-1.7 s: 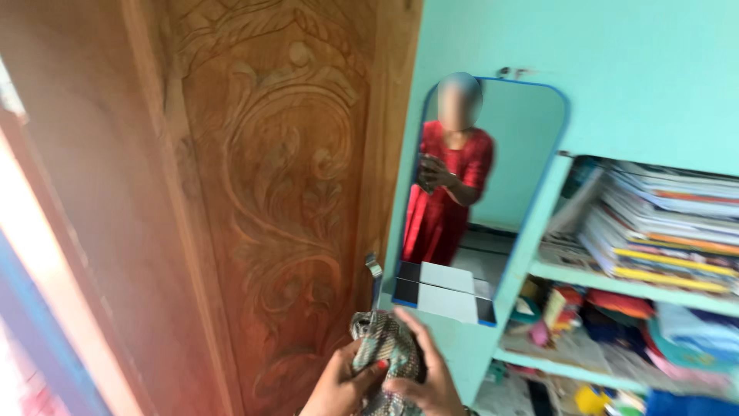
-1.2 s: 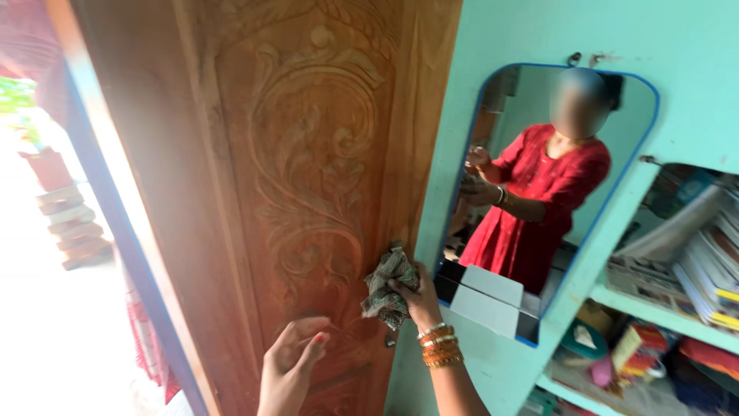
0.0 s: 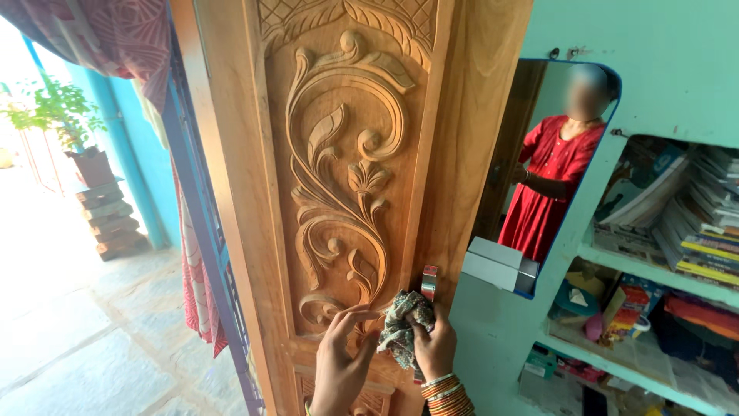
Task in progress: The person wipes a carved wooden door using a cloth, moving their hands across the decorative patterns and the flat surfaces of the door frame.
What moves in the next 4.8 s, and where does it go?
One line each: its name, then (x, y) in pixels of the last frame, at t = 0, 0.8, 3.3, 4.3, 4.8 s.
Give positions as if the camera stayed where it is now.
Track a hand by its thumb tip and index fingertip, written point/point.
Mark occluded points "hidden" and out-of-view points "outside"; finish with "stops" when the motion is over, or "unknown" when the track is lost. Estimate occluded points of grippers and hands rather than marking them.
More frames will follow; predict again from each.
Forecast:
patterned green-grey cloth: (405, 325) (319, 206) outside outside outside
carved wooden door: (344, 208) (373, 231) (390, 195) (390, 185) (396, 177)
left hand: (375, 334)/(373, 314) (344, 217)/(317, 182) (338, 93)/outside (342, 96)/(256, 4) (322, 112)/(240, 28)
right hand: (409, 314)/(423, 307) (375, 184)/(379, 125) outside unknown

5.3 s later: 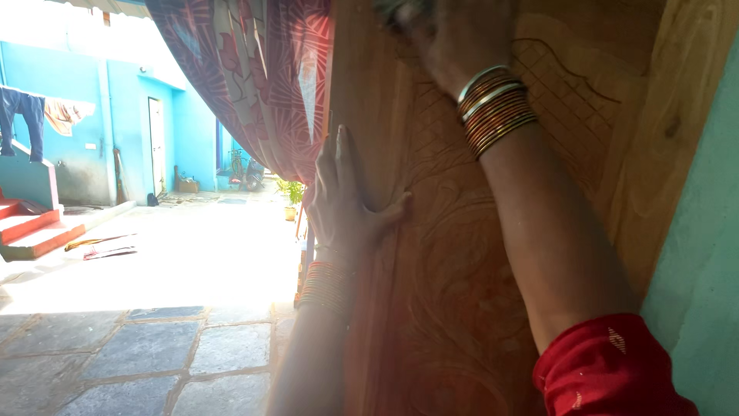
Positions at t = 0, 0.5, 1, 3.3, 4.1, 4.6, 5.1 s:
patterned green-grey cloth: (402, 12) (349, 21) (358, 5) (347, 20) outside outside outside
left hand: (408, 200)/(338, 126) (408, 200)/(334, 124) (409, 200)/(334, 123) (405, 197)/(332, 120) (402, 197)/(333, 120) (402, 188)/(335, 112) (432, 185)/(383, 108)
right hand: (397, 16)/outside (357, 32)/outside (377, 3)/outside (349, 18)/outside outside outside (595, 7)/outside

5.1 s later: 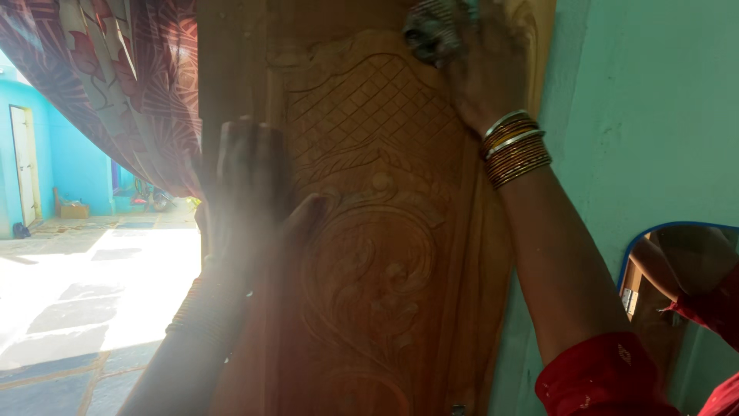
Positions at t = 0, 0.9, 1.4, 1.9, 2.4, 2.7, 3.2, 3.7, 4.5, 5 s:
patterned green-grey cloth: (441, 29) (519, 45) (516, 67) (516, 146) (513, 162) (508, 189) (508, 189) (519, 219) (455, 180) (434, 155)
left hand: (318, 207)/(263, 134) (339, 186)/(342, 128) (345, 234)/(321, 159) (406, 277)/(383, 188) (403, 286)/(374, 188) (400, 288)/(375, 193) (397, 294)/(372, 198) (394, 293)/(366, 197) (395, 297)/(366, 204) (321, 273)/(305, 190)
right hand: (447, 51)/(463, 4) (507, 61)/(534, 13) (510, 94)/(539, 44) (509, 181)/(522, 136) (505, 197)/(522, 150) (503, 221)/(516, 174) (496, 219)/(512, 172) (528, 236)/(527, 200) (458, 209)/(455, 156) (440, 184)/(427, 131)

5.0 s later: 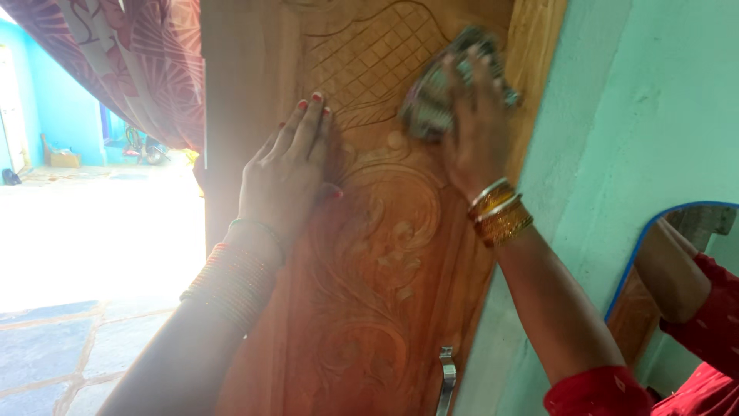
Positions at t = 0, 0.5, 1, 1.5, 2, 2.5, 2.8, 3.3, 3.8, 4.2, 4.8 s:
patterned green-grey cloth: (450, 87) (427, 51) (409, 46) (344, 59) (295, 102) (264, 120) (270, 43) (264, 100) (258, 159) (256, 223) (303, 201)
left hand: (335, 196)/(326, 110) (325, 199)/(326, 112) (329, 198)/(324, 114) (291, 209)/(320, 126) (288, 227)/(237, 148) (301, 218)/(199, 129) (305, 219)/(204, 146) (282, 212)/(207, 152) (225, 188)/(212, 149) (208, 195)/(202, 159) (293, 251)/(202, 165)
right hand: (452, 119)/(447, 59) (420, 83)/(421, 10) (405, 83)/(401, 9) (351, 95)/(324, 18) (309, 140)/(261, 77) (279, 145)/(243, 113) (277, 75)/(254, 1) (280, 141)/(242, 92) (275, 191)/(228, 161) (275, 242)/(226, 215) (316, 218)/(294, 184)

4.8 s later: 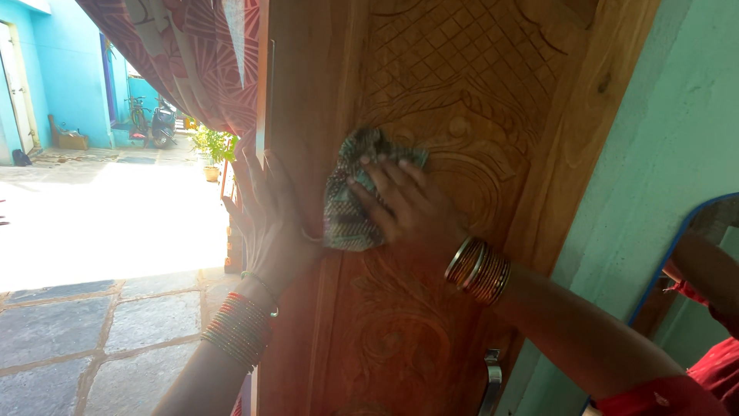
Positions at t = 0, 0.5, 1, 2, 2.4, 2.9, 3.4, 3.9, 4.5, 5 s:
patterned green-grey cloth: (364, 190) (376, 193) (428, 142) (492, 140) (518, 167) (487, 258) (481, 252) (490, 250) (456, 236) (422, 225)
left hand: (350, 241)/(263, 149) (343, 238)/(260, 147) (350, 237)/(264, 146) (358, 195)/(303, 136) (349, 192)/(319, 135) (350, 189)/(323, 132) (344, 185)/(336, 132) (347, 190)/(341, 137) (350, 193)/(346, 142) (349, 191)/(345, 141)
right hand: (374, 208)/(357, 172) (378, 227)/(364, 180) (401, 185)/(424, 128) (470, 182)/(488, 132) (500, 205)/(523, 152) (471, 277)/(495, 238) (467, 271)/(490, 231) (468, 273)/(494, 235) (422, 261)/(462, 212) (384, 257)/(419, 198)

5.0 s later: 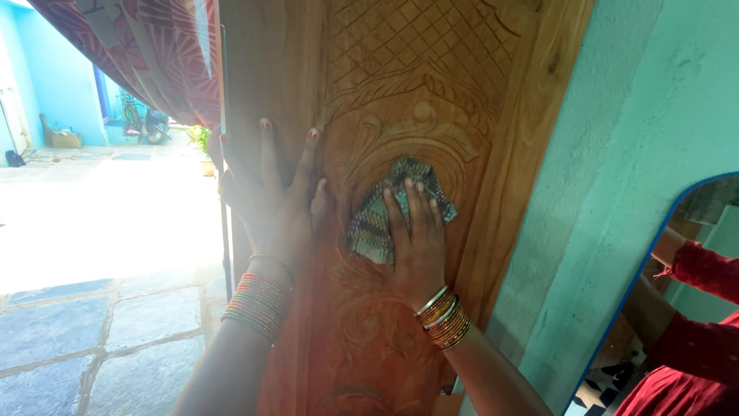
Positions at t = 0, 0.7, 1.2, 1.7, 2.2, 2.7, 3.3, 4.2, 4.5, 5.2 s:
patterned green-grey cloth: (395, 211) (365, 215) (351, 232) (344, 273) (356, 279) (386, 265) (389, 281) (440, 207) (435, 237) (425, 291)
left hand: (321, 182)/(312, 132) (321, 183)/(311, 134) (306, 185)/(305, 143) (319, 199)/(297, 142) (330, 207)/(318, 151) (319, 211)/(323, 160) (325, 199)/(314, 157) (370, 224)/(353, 175) (367, 221)/(354, 174) (358, 231)/(345, 182)
right hand: (359, 245)/(390, 185) (339, 260)/(357, 194) (350, 257)/(338, 217) (339, 294)/(333, 258) (341, 312)/(349, 264) (366, 294)/(387, 244) (369, 305)/(390, 261) (433, 219)/(460, 170) (419, 261)/(454, 208) (409, 314)/(440, 266)

